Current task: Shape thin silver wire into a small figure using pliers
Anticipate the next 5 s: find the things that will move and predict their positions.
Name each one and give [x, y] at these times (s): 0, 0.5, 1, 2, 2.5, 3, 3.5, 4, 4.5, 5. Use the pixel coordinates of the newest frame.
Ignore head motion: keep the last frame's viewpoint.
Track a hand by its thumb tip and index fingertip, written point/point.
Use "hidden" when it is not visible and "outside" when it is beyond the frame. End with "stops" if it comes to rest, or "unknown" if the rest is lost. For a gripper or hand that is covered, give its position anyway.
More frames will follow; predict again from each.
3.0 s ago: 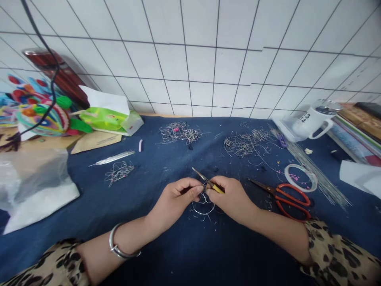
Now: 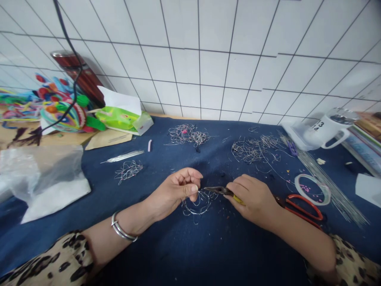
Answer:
yellow-handled needle-nose pliers: [224, 191] [226, 188] [227, 186] [226, 190] [226, 187] [223, 192] [222, 195] [223, 197] stops
looped silver wire figure: [198, 202] [204, 195] [206, 191] [203, 200] [201, 200] [200, 204] [198, 210] [197, 215] [199, 208] [201, 203]
left hand: [199, 187]/[201, 177] [198, 185]/[201, 183] [202, 191]/[203, 187] [203, 192]/[204, 194] [203, 189]/[204, 192] [203, 193]/[204, 196] [204, 198]/[203, 202] [205, 201]/[203, 206] [204, 196]/[203, 201] [200, 192]/[203, 196]
right hand: [229, 196]/[228, 191] [229, 193]/[229, 190] [230, 193]/[229, 188] [228, 196]/[227, 193] [229, 194]/[228, 187] [227, 197]/[226, 192] [225, 199]/[224, 193] [226, 200]/[227, 195] [224, 202]/[229, 200] [220, 206]/[227, 207]

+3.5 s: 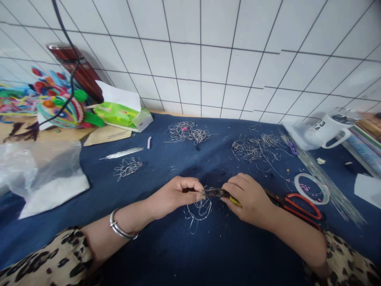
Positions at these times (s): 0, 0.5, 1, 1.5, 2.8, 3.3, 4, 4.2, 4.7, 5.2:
looped silver wire figure: [198, 208] [197, 213] [199, 206] [200, 201] [200, 202] [201, 198] [201, 203] stops
left hand: [204, 195]/[203, 200] [205, 199]/[203, 204] [204, 194]/[203, 199] [200, 189]/[203, 194] [199, 191]/[205, 189] [199, 190]/[205, 191] [199, 192]/[202, 198] stops
right hand: [225, 197]/[224, 192] [226, 198]/[227, 193] [224, 200]/[229, 198] [220, 204]/[227, 205] [220, 207]/[227, 210] [221, 205]/[223, 199] [220, 204]/[224, 196] [220, 204]/[224, 196] [223, 202]/[225, 191] [225, 200]/[225, 191]

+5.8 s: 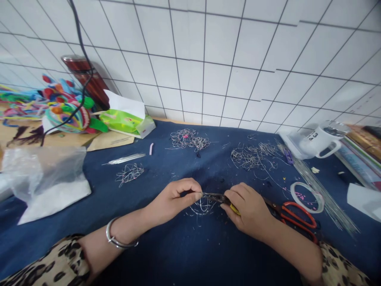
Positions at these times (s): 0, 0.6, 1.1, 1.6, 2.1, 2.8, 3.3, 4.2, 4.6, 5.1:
yellow-handled needle-nose pliers: [223, 199] [224, 192] [219, 201] [218, 202] [219, 203] [218, 204] [218, 204] [216, 205] [219, 203] [221, 202]
looped silver wire figure: [201, 204] [193, 212] [194, 213] [195, 209] [197, 205] [199, 200] [198, 202] [197, 208] [200, 203] [198, 206]
left hand: [200, 195]/[201, 199] [199, 196]/[198, 200] [199, 200]/[196, 204] [199, 198]/[199, 203] [197, 197]/[196, 202] [195, 196]/[196, 200] [195, 196]/[197, 202] [195, 198]/[195, 205] [199, 199]/[200, 200] [202, 200]/[203, 196]
right hand: [225, 205]/[225, 199] [225, 200]/[225, 193] [220, 207]/[220, 201] [218, 210]/[218, 202] [220, 210]/[220, 200] [219, 213]/[220, 202] [219, 213]/[219, 201] [221, 212]/[220, 202] [220, 210]/[219, 203] [221, 209]/[220, 205]

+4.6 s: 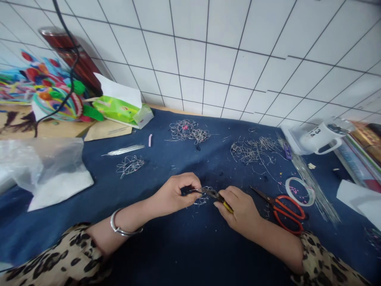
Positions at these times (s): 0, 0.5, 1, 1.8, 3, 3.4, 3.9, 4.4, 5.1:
looped silver wire figure: [200, 198] [198, 201] [194, 206] [194, 206] [194, 204] [194, 203] [193, 204] [194, 202] [197, 203]

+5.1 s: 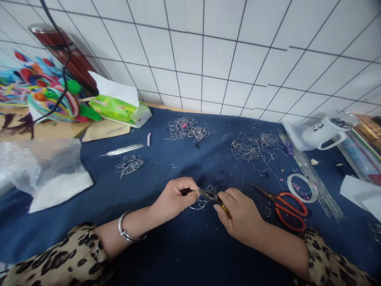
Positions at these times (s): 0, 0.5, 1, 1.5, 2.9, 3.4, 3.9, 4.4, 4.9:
yellow-handled needle-nose pliers: [217, 199] [216, 200] [217, 200] [220, 197] [221, 195] [221, 196] [222, 195] [226, 189] [229, 187]
left hand: [199, 192]/[198, 199] [199, 194]/[198, 199] [201, 193]/[199, 197] [201, 192]/[200, 195] [202, 191]/[202, 194] [201, 193]/[204, 196] [201, 191]/[202, 196] stops
right hand: [219, 208]/[216, 199] [219, 208]/[216, 205] [219, 203]/[219, 213] [220, 203]/[217, 205] [222, 201]/[219, 194] [221, 203]/[219, 194] [221, 202]/[218, 193] [227, 198]/[224, 189] [228, 195]/[225, 187]

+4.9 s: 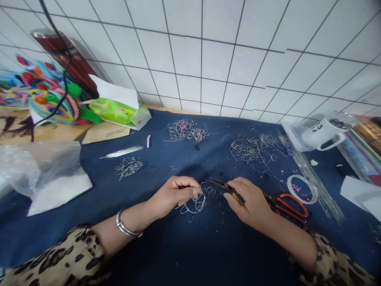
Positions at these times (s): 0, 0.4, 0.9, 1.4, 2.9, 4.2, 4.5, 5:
yellow-handled needle-nose pliers: [228, 188] [222, 197] [220, 199] [218, 199] [216, 199] [219, 201] stops
looped silver wire figure: [193, 203] [192, 209] [191, 210] [190, 210] [189, 210] [191, 205] stops
left hand: [199, 190]/[200, 195] [199, 196]/[200, 199] [200, 198]/[199, 201] [199, 197]/[198, 200] [195, 199]/[196, 202] [199, 194]/[198, 198] stops
right hand: [227, 197]/[225, 189] [223, 206]/[220, 196] [222, 206]/[220, 198] [221, 207]/[219, 198] [222, 205]/[220, 194] [220, 207]/[219, 207] [219, 207]/[223, 213] [218, 207]/[226, 217]

